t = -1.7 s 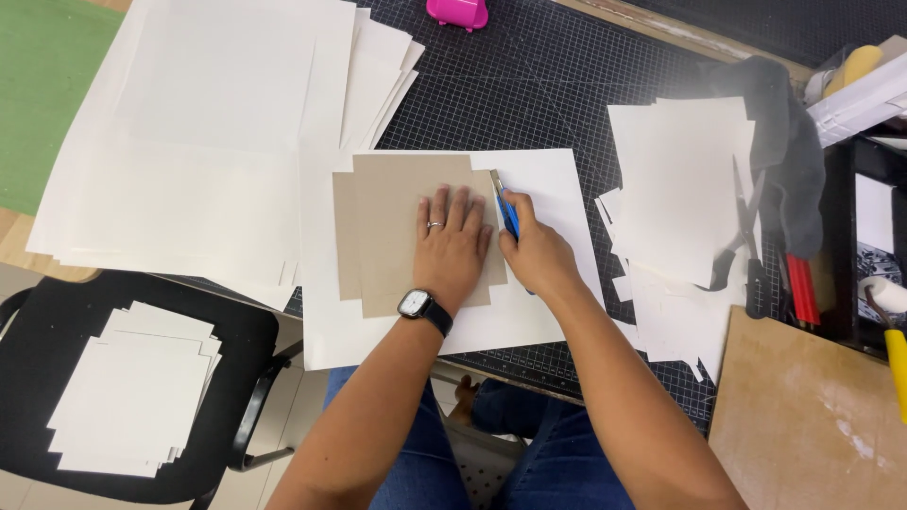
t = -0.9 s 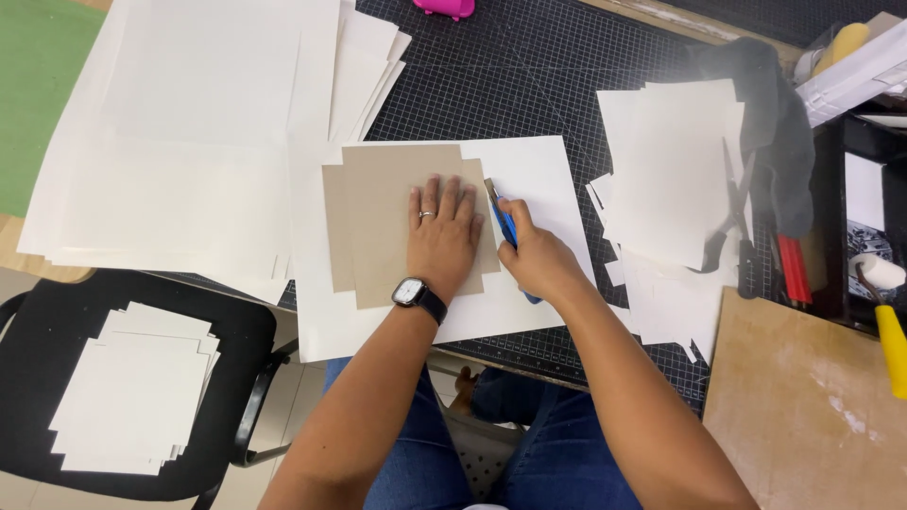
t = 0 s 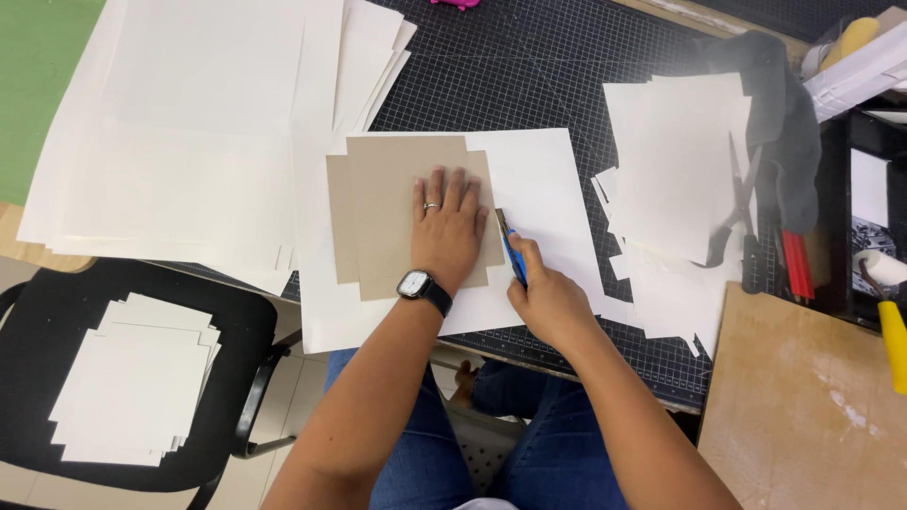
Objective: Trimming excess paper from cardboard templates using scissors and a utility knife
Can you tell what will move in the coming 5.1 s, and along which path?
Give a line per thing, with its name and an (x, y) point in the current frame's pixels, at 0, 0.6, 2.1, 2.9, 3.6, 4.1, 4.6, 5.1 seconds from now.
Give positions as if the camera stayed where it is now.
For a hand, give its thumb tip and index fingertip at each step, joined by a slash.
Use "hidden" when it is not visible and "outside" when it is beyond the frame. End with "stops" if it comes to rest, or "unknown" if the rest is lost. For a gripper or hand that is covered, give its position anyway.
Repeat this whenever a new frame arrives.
blue utility knife: (514, 256) (520, 291) (526, 297) (518, 298) (543, 360) (551, 275) (521, 232) (583, 258)
left hand: (484, 212)/(475, 183) (483, 212)/(473, 183) (485, 264)/(477, 237) (487, 266)/(477, 238) (490, 260)/(476, 237) (365, 298)/(347, 275) (360, 317)/(316, 278) (383, 264)/(388, 275)
right hand: (520, 287)/(513, 251) (524, 328)/(517, 289) (522, 325)/(525, 281) (518, 326)/(515, 288) (544, 392)/(539, 339) (539, 305)/(551, 255) (510, 258)/(527, 216) (569, 271)/(599, 232)

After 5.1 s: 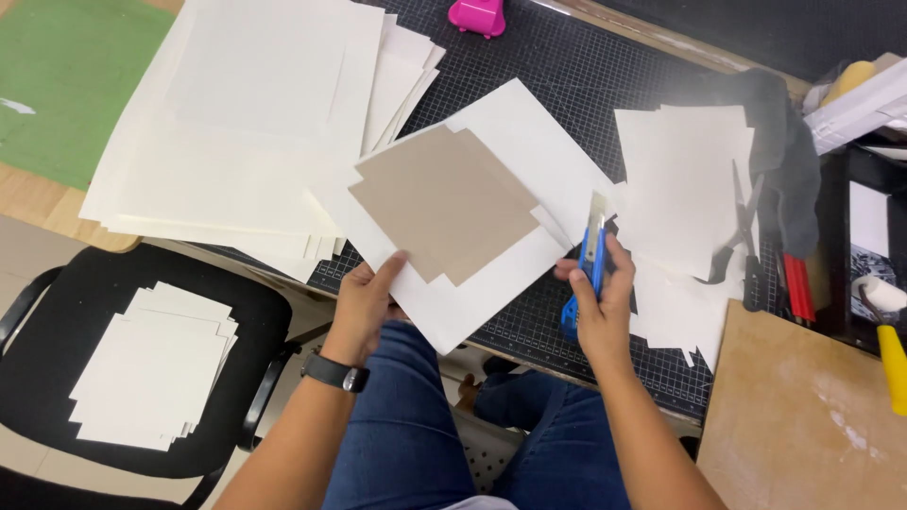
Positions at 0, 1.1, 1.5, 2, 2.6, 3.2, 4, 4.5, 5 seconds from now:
blue utility knife: (591, 259) (578, 223) (576, 221) (573, 223) (581, 256) (586, 291) (589, 341) (593, 383) (620, 315)
brown cardboard template with white paper backing: (444, 204) (488, 243) stops
wide white paper strip: hidden hidden hidden hidden hidden hidden hidden (585, 257) (593, 274)
left hand: (405, 255)/(408, 267) (554, 238)/(553, 214) (552, 239)/(552, 214) (553, 241)/(550, 217) stops
right hand: (578, 271)/(607, 237) (572, 241)/(580, 207) (574, 239)/(579, 208) (572, 240)/(574, 214) (582, 281)/(580, 252) (586, 320)/(585, 285) (585, 366)/(592, 322) (592, 418)/(598, 367) (617, 341)/(622, 303)

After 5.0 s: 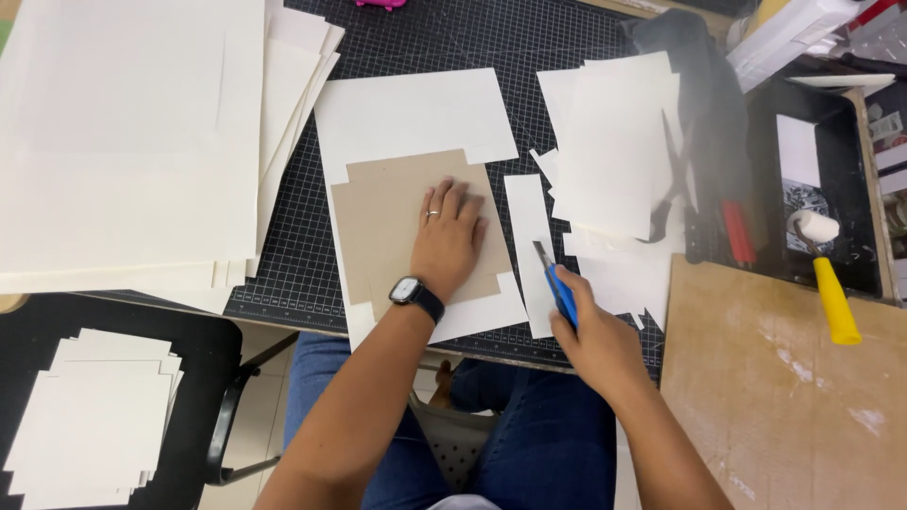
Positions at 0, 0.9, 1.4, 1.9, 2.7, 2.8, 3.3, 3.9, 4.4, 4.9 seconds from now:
blue utility knife: (560, 292) (518, 324) (518, 324) (528, 348) (512, 237) (502, 246) (479, 314) (469, 309) (455, 297) (483, 313)
brown cardboard template with white paper backing: (418, 232) (418, 232) (418, 232) (418, 232) (418, 233) (416, 224) (404, 204) stops
wide white paper strip: (530, 252) (566, 260) stops
left hand: (484, 221)/(479, 201) (487, 286)/(481, 246) (489, 291)/(481, 247) (492, 289)/(483, 245) (378, 222)/(351, 199) (371, 189)/(345, 171) (407, 266)/(407, 237) (415, 289)/(407, 257) stops
right hand: (559, 319)/(561, 278) (512, 350)/(519, 303) (516, 347)/(517, 306) (531, 380)/(527, 340) (505, 264)/(521, 220) (492, 276)/(506, 229) (481, 335)/(467, 292) (478, 331)/(461, 294) (477, 322)/(453, 292) (495, 340)/(475, 299)

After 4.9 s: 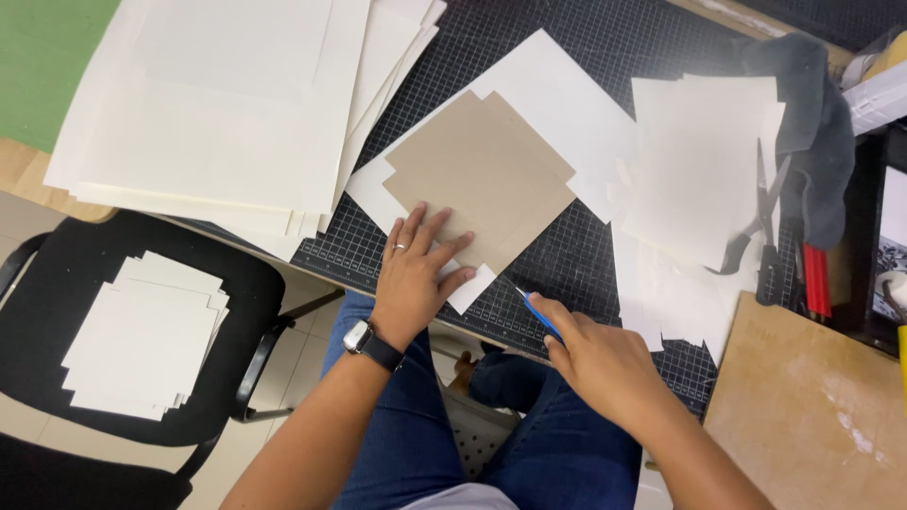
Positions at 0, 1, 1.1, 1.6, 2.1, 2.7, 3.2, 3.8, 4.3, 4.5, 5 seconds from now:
blue utility knife: (539, 313) (593, 279) (593, 274) (663, 292) (676, 325) (526, 298) (524, 294) (566, 350) (535, 303) (657, 281) (776, 326)
brown cardboard template with white paper backing: (479, 186) (502, 204) (497, 208) (480, 197) (542, 189) (542, 189) (542, 189) (542, 189) (542, 189) (542, 189) (533, 186)
large white rectangular paper offcut: hidden hidden hidden hidden (417, 218) (417, 218) (417, 218) (417, 218) (435, 261) (535, 208) (712, 211)
left hand: (472, 269)/(470, 237) (469, 157)/(443, 119) (471, 171)/(440, 135) (444, 254)/(428, 238) (604, 314)/(613, 304) (483, 249)/(491, 219) (484, 248)/(491, 216) (483, 327)/(487, 249) (431, 370)/(457, 342) (498, 370)/(503, 319) (614, 210)/(629, 194)
right hand: (546, 342)/(532, 297) (591, 279)/(616, 258) (589, 273)/(614, 251) (658, 294)/(690, 267) (660, 332)/(697, 307) (523, 323)/(524, 279) (532, 320)/(525, 281) (558, 371)/(567, 322) (504, 315)/(529, 307) (612, 286)/(651, 282) (734, 300)/(770, 320)

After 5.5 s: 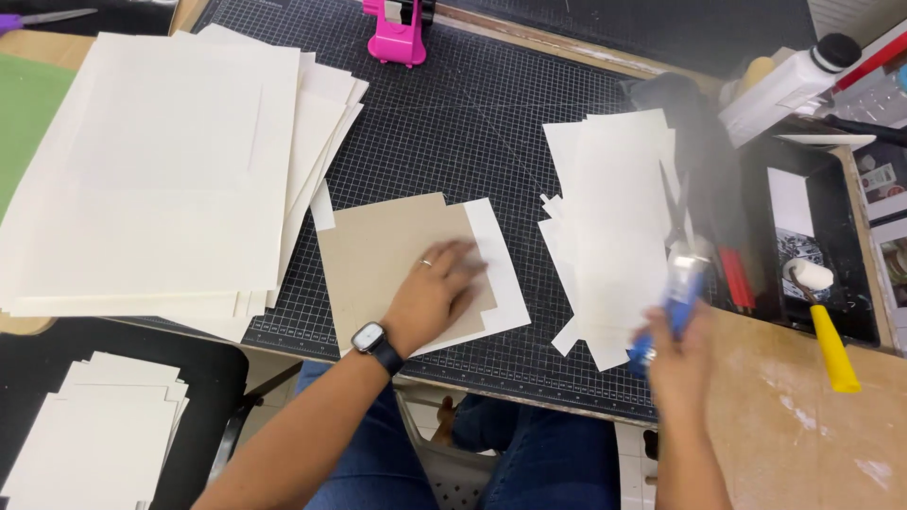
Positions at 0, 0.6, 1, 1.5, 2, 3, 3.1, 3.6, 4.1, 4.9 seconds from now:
blue utility knife: (677, 305) (484, 233) (479, 234) (479, 246) (497, 293) (546, 328) (534, 317) (504, 355) (499, 354) (517, 383)
narrow white paper strip: hidden hidden hidden hidden (468, 258) (468, 258) (493, 279) (531, 270) stops
left hand: (475, 292)/(483, 266) (467, 261)/(460, 244) (467, 261)/(459, 248) (467, 261)/(458, 246) (467, 261)/(459, 245) (465, 258)/(457, 246) (464, 259)/(458, 246) (468, 270)/(459, 238) stops
right hand: (647, 310)/(671, 294) (483, 252)/(485, 213) (480, 252)/(480, 215) (490, 273)/(483, 235) (507, 322)/(497, 281) (541, 363)/(545, 312) (534, 343)/(538, 295) (500, 387)/(507, 335) (496, 386)/(501, 336) (523, 417)/(512, 362)

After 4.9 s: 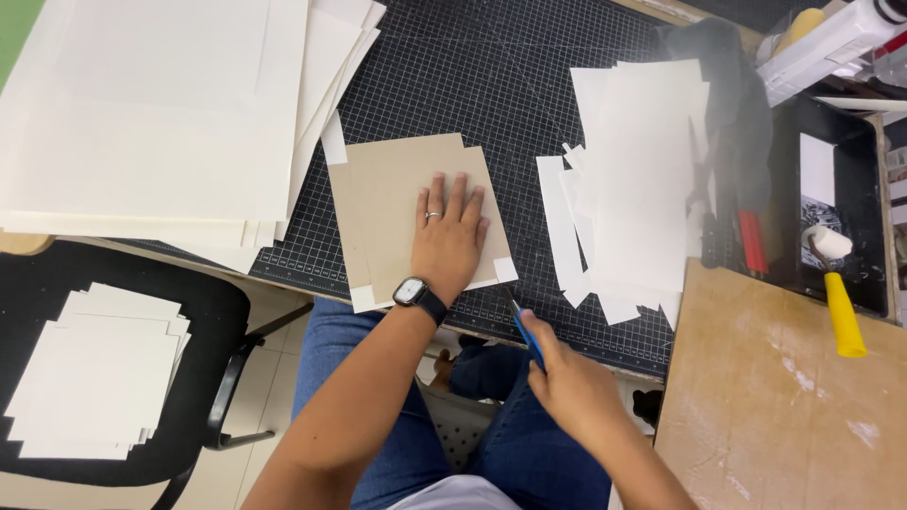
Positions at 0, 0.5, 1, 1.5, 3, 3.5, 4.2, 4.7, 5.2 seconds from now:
blue utility knife: (529, 334) (519, 228) (504, 284) (515, 299) (549, 308) (536, 260) (580, 233) (534, 203) (515, 190)
brown cardboard template with white paper backing: (417, 217) (419, 213) (441, 190) (445, 189) (445, 189) (446, 189) (400, 217) (439, 222) (431, 227)
small white paper square: (505, 269) (485, 274) (465, 280) (465, 282) (520, 294) hidden hidden hidden hidden
left hand: (483, 217)/(479, 189) (388, 189)/(365, 170) (440, 214)/(445, 185) (456, 267)/(450, 235) (433, 252)/(444, 225) (391, 166)/(378, 136) (416, 270)/(422, 274) (499, 275)/(494, 278) (495, 213)/(489, 190)
right hand: (533, 367)/(525, 314) (509, 259)/(526, 213) (500, 313)/(503, 263) (521, 318)/(501, 281) (575, 351)/(554, 307) (528, 260)/(551, 235) (574, 234)/(598, 208) (527, 224)/(537, 190) (513, 207)/(511, 172)

